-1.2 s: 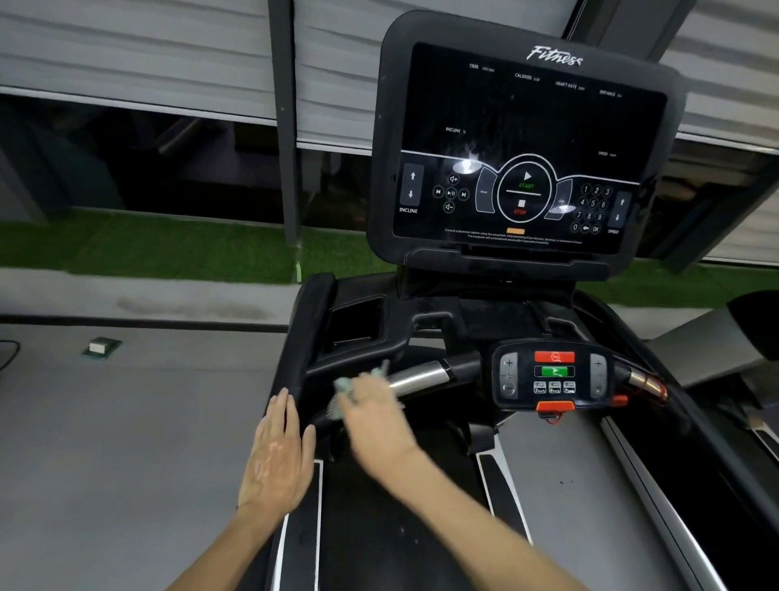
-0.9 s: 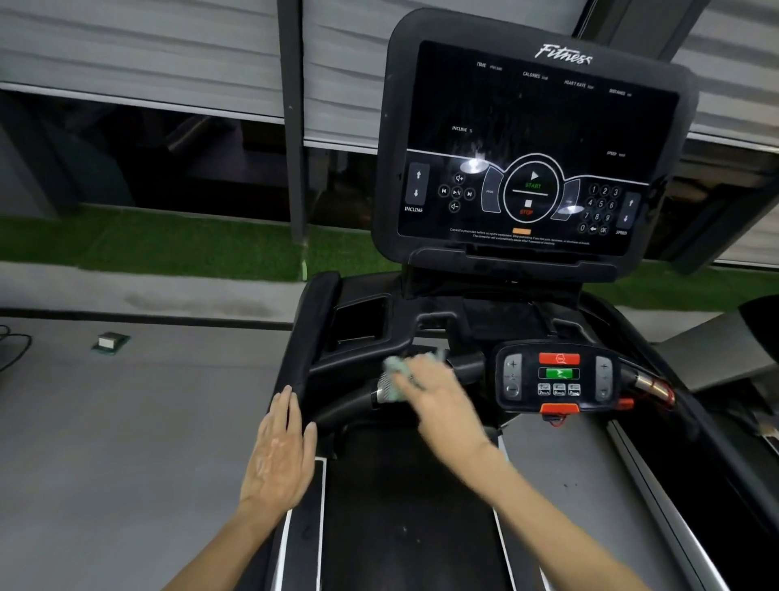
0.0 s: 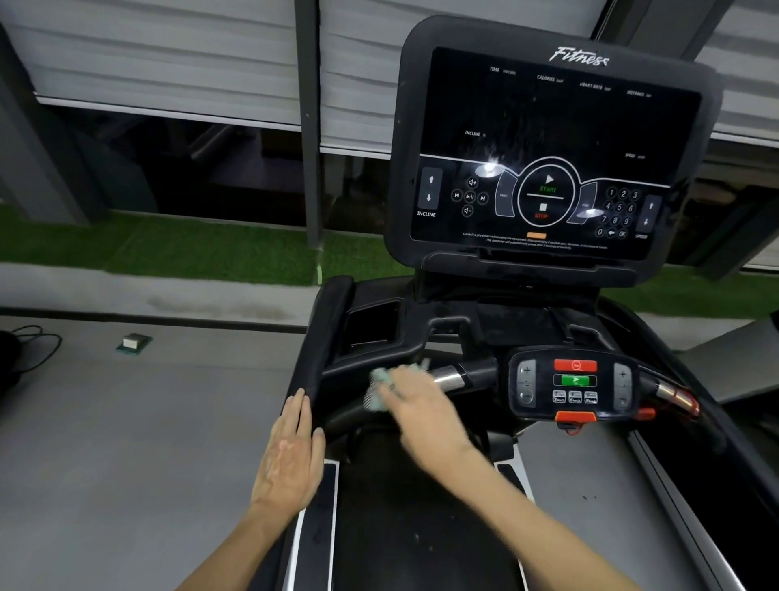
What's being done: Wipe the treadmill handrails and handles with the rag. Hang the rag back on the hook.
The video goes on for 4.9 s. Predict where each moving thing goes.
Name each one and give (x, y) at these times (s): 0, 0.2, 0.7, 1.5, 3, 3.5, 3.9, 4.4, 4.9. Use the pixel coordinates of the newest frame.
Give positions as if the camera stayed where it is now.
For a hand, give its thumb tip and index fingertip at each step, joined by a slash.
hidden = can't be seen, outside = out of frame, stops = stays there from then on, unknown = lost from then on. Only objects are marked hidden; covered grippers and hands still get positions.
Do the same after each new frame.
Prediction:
green rag with checkered trim: (386, 384) (456, 359) (380, 391) (616, 284) (615, 184) (585, 427) hidden hidden hidden
left hand: (317, 429)/(301, 396) (320, 424)/(301, 394) (317, 427)/(303, 393) (606, 271)/(604, 255) (636, 196)/(611, 115) (542, 336)/(501, 291) unknown
right hand: (416, 424)/(386, 383) (470, 407)/(453, 374) (404, 407)/(379, 375) (628, 278)/(616, 252) (635, 186)/(627, 109) (550, 263)/(538, 272) unknown

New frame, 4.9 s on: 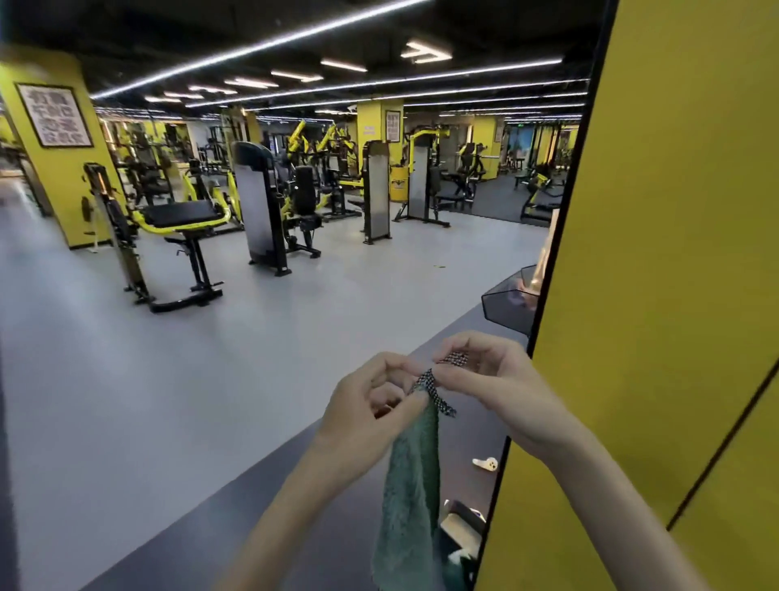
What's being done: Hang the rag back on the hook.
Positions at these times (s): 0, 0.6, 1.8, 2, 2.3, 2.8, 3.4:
green rag with checkered trim: (410, 487) (336, 361) (442, 333) (457, 336) (462, 344) (477, 360) (482, 374)
left hand: (423, 397)/(424, 385) (346, 314)/(345, 308) (461, 317)/(466, 319) (474, 326)/(472, 328) (484, 338)/(483, 340) (514, 348)/(513, 352) (520, 359)/(517, 363)
right hand: (431, 371)/(433, 360) (340, 306)/(347, 303) (466, 315)/(461, 311) (478, 325)/(475, 322) (479, 329)/(476, 327) (512, 348)/(505, 344) (522, 363)/(514, 355)

